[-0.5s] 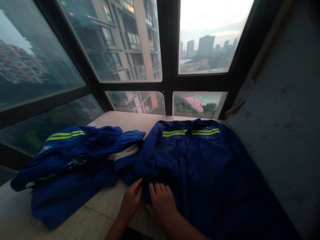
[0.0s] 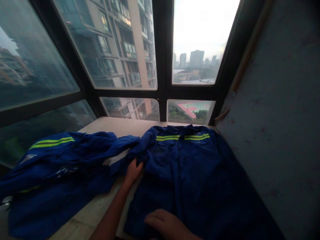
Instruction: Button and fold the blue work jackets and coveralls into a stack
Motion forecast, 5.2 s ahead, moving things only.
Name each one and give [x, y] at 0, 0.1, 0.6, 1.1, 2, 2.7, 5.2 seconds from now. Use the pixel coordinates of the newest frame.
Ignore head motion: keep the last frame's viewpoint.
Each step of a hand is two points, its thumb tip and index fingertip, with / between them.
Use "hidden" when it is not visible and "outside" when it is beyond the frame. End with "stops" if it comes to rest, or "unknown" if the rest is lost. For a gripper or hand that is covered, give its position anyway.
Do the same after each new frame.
blue work jacket with yellow chest stripes: [182, 180] [182, 178] [181, 175] [183, 176] [182, 173] stops
left hand: [144, 160]/[142, 158] [140, 166]/[138, 164] [144, 179]/[143, 178] [136, 207]/[136, 205] [149, 149]/[148, 145] [133, 186]/[132, 179] [122, 211]/[123, 207]
right hand: outside/[144, 220] [168, 216]/[161, 199] [193, 168]/[195, 160] [196, 168]/[197, 161] [163, 193]/[161, 176] [162, 182]/[162, 168] [265, 231]/[262, 218]

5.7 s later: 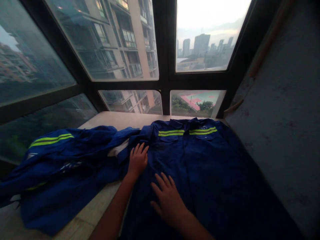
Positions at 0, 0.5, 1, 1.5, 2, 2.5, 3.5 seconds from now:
blue work jacket with yellow chest stripes: [189, 172] [187, 169] [188, 168] [182, 167] stops
left hand: [145, 154]/[148, 146] [138, 141]/[139, 135] [162, 142]/[162, 136] [158, 136]/[159, 129] [184, 155]/[184, 144] [190, 144]/[190, 138] [188, 136]/[186, 130]
right hand: [150, 206]/[150, 184] [144, 219]/[143, 193] [142, 217]/[141, 191] [146, 195]/[145, 179] [205, 174]/[204, 164] [204, 180]/[203, 168] [210, 177]/[208, 166]

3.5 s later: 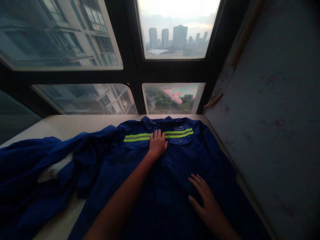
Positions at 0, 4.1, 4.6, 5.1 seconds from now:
blue work jacket with yellow chest stripes: [161, 180] [163, 196] [165, 202] [167, 208]
left hand: [167, 142]/[164, 133] outside/[161, 234] outside outside

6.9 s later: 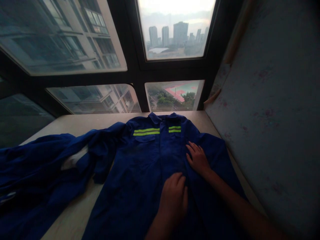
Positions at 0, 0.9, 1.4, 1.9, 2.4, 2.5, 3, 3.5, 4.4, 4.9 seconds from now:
blue work jacket with yellow chest stripes: [162, 175] [168, 170] [169, 170] [167, 167] [167, 168] [167, 168] [168, 169] [169, 168] [168, 175] [168, 175]
left hand: [184, 188]/[188, 176] [189, 122]/[191, 124] [186, 119]/[186, 120] [172, 123]/[173, 119] [176, 131]/[174, 129] [176, 132]/[174, 130] [176, 133]/[174, 129] [176, 134]/[174, 130] [122, 181]/[124, 171] [86, 203]/[90, 193]
right hand: [187, 153]/[186, 146] [197, 153]/[194, 143] [215, 139]/[214, 142] [202, 139]/[199, 134] [188, 140]/[188, 138] [184, 130]/[184, 129] [177, 112]/[178, 113] [178, 110]/[177, 110] [164, 179]/[162, 168] [167, 199]/[164, 183]

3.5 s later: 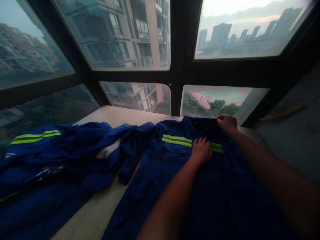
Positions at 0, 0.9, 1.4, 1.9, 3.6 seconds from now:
blue work jacket with yellow chest stripes: [196, 188] [197, 199] [197, 199] [198, 197] [203, 206]
left hand: [213, 149]/[210, 143] [146, 187]/[149, 175] [111, 198]/[116, 188] [130, 169]/[126, 163] outside/[136, 230]
right hand: [219, 120]/[218, 118] [194, 205]/[192, 188] [195, 235]/[192, 209] [199, 234]/[194, 210] outside

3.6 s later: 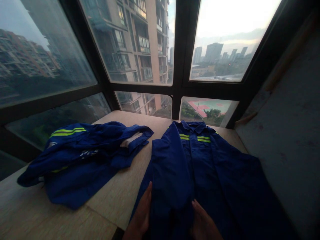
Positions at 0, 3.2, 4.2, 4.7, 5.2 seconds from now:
left hand: [152, 197]/[153, 186] [148, 206]/[150, 191] [161, 203]/[168, 191] outside outside

